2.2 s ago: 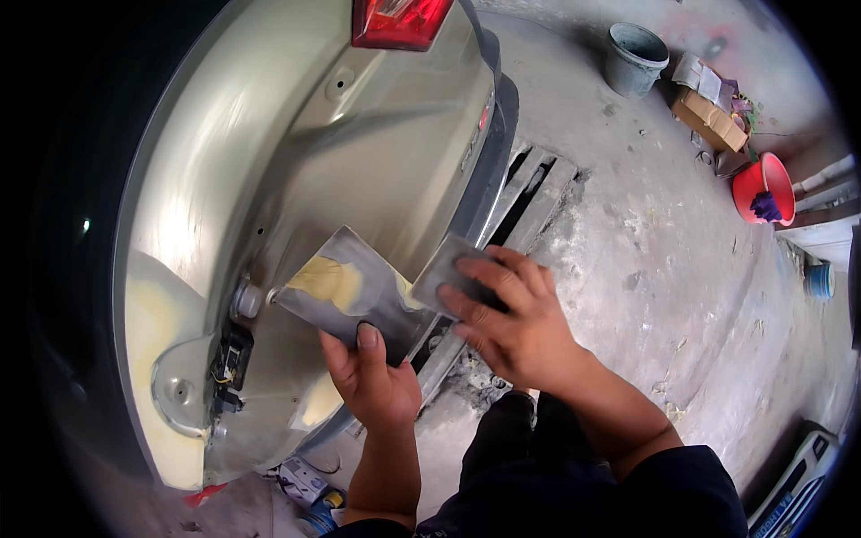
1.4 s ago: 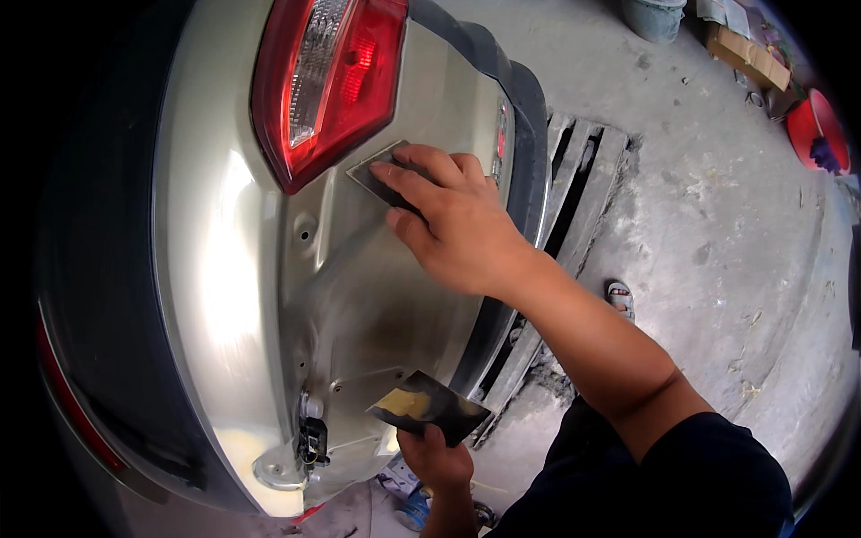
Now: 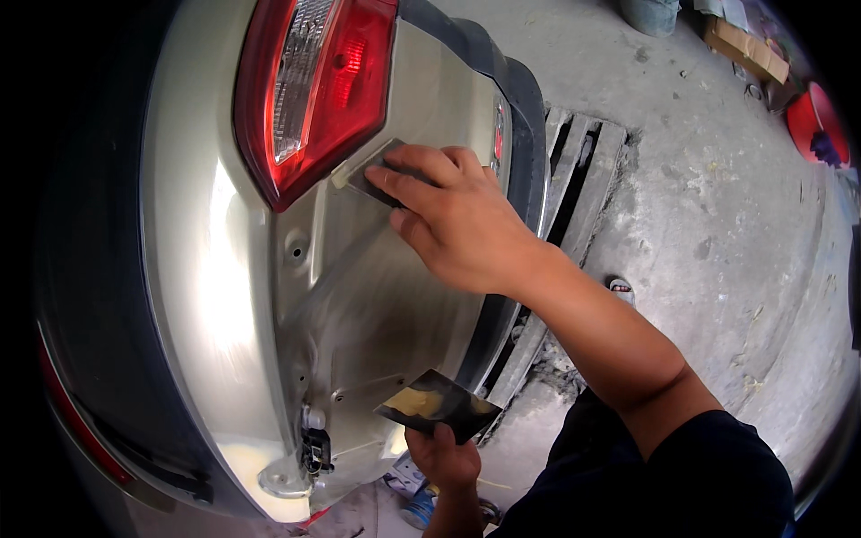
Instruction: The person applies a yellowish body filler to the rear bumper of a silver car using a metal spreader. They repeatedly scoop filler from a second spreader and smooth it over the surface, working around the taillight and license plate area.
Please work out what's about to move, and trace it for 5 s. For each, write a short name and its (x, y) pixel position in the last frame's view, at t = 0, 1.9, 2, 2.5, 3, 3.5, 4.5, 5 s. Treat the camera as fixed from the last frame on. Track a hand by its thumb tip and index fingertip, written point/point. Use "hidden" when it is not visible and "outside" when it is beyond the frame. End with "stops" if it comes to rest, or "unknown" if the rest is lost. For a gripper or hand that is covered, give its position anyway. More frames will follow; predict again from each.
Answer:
metal spreader with a blob of yellow filler: (439, 408) (336, 376) (337, 376) (324, 431) (319, 443) (328, 443) (332, 437) (339, 428)
plain metal spreader: (385, 176) (420, 338) (414, 343) (368, 239) (385, 258) (357, 283) (385, 254) (395, 162)
left hand: (445, 428)/(416, 399) (362, 412)/(313, 379) (364, 411)/(315, 378) (345, 452)/(291, 436) (339, 458)/(286, 443) (350, 460)/(294, 444) (351, 456)/(293, 436) (360, 450)/(300, 428)
right hand: (405, 219)/(377, 178) (445, 386)/(415, 355) (446, 389)/(415, 361) (385, 284)/(366, 230) (394, 309)/(378, 259) (371, 323)/(349, 280) (401, 302)/(382, 251) (419, 190)/(394, 158)

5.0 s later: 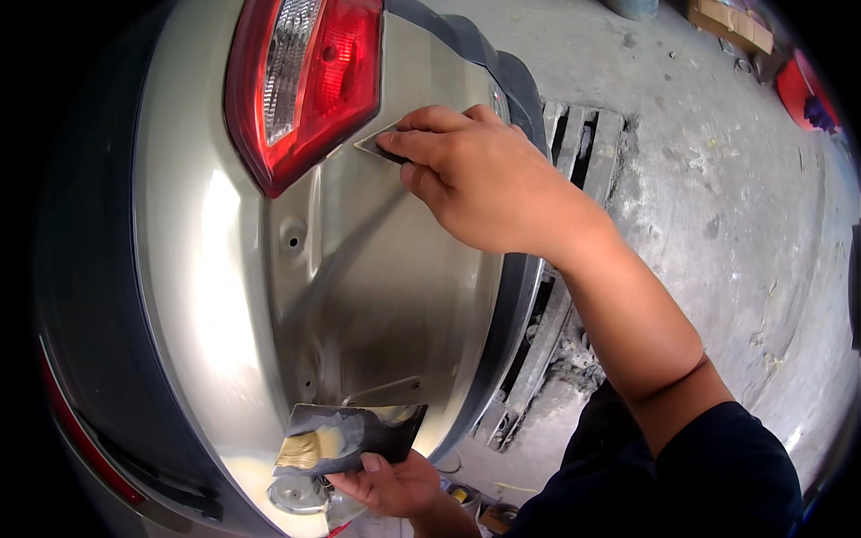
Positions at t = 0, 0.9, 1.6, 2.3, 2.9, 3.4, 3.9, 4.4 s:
metal spreader with a blob of yellow filler: (350, 437) (358, 401) (354, 433) (348, 441) (349, 436) (360, 449) (429, 453) (417, 471)
plain metal spreader: (390, 147) (355, 306) (375, 156) (366, 260) (461, 348) (446, 400) (437, 429) (470, 412)
left hand: (373, 459)/(308, 439) (370, 437)/(324, 390) (367, 454)/(309, 424) (359, 462)/(304, 430) (369, 464)/(318, 438) (383, 474)/(338, 457) (431, 477)/(405, 444) (418, 494)/(398, 459)
right hand: (417, 172)/(390, 144) (440, 380)/(376, 331) (394, 202)/(371, 154) (377, 318)/(353, 269) (489, 393)/(462, 365) (482, 430)/(452, 414) (492, 457)/(453, 434) (496, 433)/(469, 400)

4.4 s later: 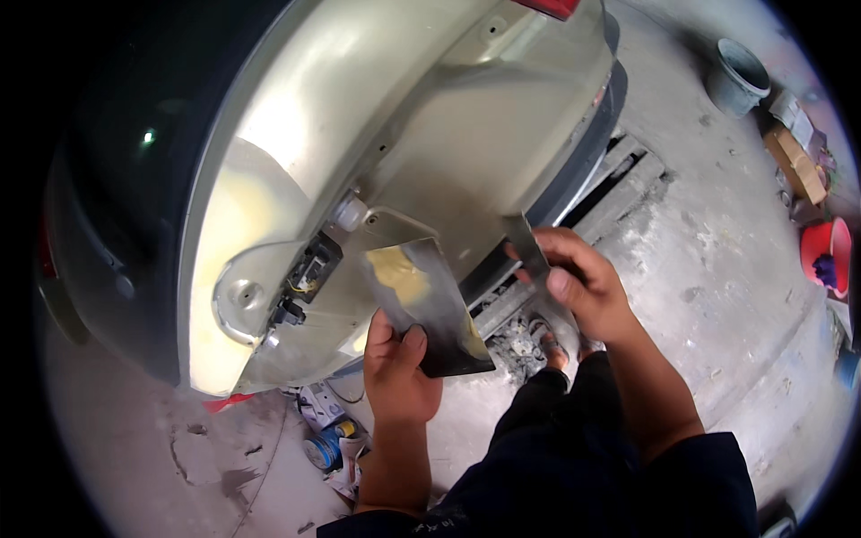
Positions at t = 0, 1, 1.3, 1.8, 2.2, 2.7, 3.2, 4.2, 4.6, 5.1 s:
metal spreader with a blob of yellow filler: (426, 308) (440, 320) (419, 345) (422, 387) (418, 386) (417, 384) (421, 381) (434, 391) (451, 389) (460, 390)
plain metal spreader: (527, 252) (415, 254) (407, 304) (412, 355) (403, 360) (405, 352) (409, 351) (425, 362) (446, 358) (454, 362)
left hand: (415, 335)/(408, 289) (427, 342)/(421, 305) (412, 369)/(406, 347) (415, 399)/(411, 385) (409, 398)/(408, 379) (410, 393)/(406, 381) (414, 389)/(410, 376) (428, 400)/(425, 388) (443, 396)/(440, 385) (453, 395)/(449, 386)
right hand: (547, 280)/(529, 242) (514, 343)/(498, 303) (527, 265)/(490, 230) (400, 201)/(396, 153) (371, 229)/(386, 149) (387, 212)/(404, 134) (383, 227)/(393, 149) (414, 202)/(379, 173) (419, 191)/(381, 165) (436, 173)/(403, 131)

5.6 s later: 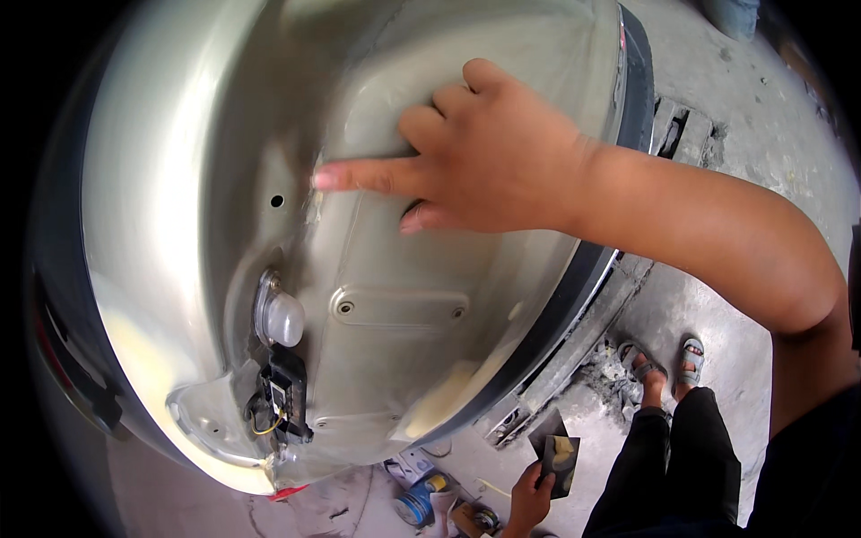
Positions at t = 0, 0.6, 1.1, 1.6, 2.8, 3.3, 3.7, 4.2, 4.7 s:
metal spreader with a blob of yellow filler: (560, 464) (563, 471) (562, 468) (558, 464) (498, 429) (560, 467) (552, 469) (546, 468) (545, 471)
plain metal spreader: (548, 433) (550, 440) (551, 434) (544, 429) (452, 375) (551, 432) (541, 436) (531, 441) (533, 439)
left hand: (553, 475)/(547, 464) (556, 481)/(552, 469) (556, 478)/(551, 466) (549, 475)/(542, 461) (492, 455)/(481, 425) (552, 479)/(544, 463) (543, 480)/(538, 467) (538, 480)/(534, 465) (536, 480)/(530, 466)
right hand: (414, 219)/(339, 182) (352, 312)/(348, 188) (348, 296)/(353, 157) (395, 357)/(355, 238) (584, 439)/(539, 410) (508, 351)/(455, 264) (376, 302)/(353, 171) (352, 343)/(338, 205) (353, 307)/(351, 173)

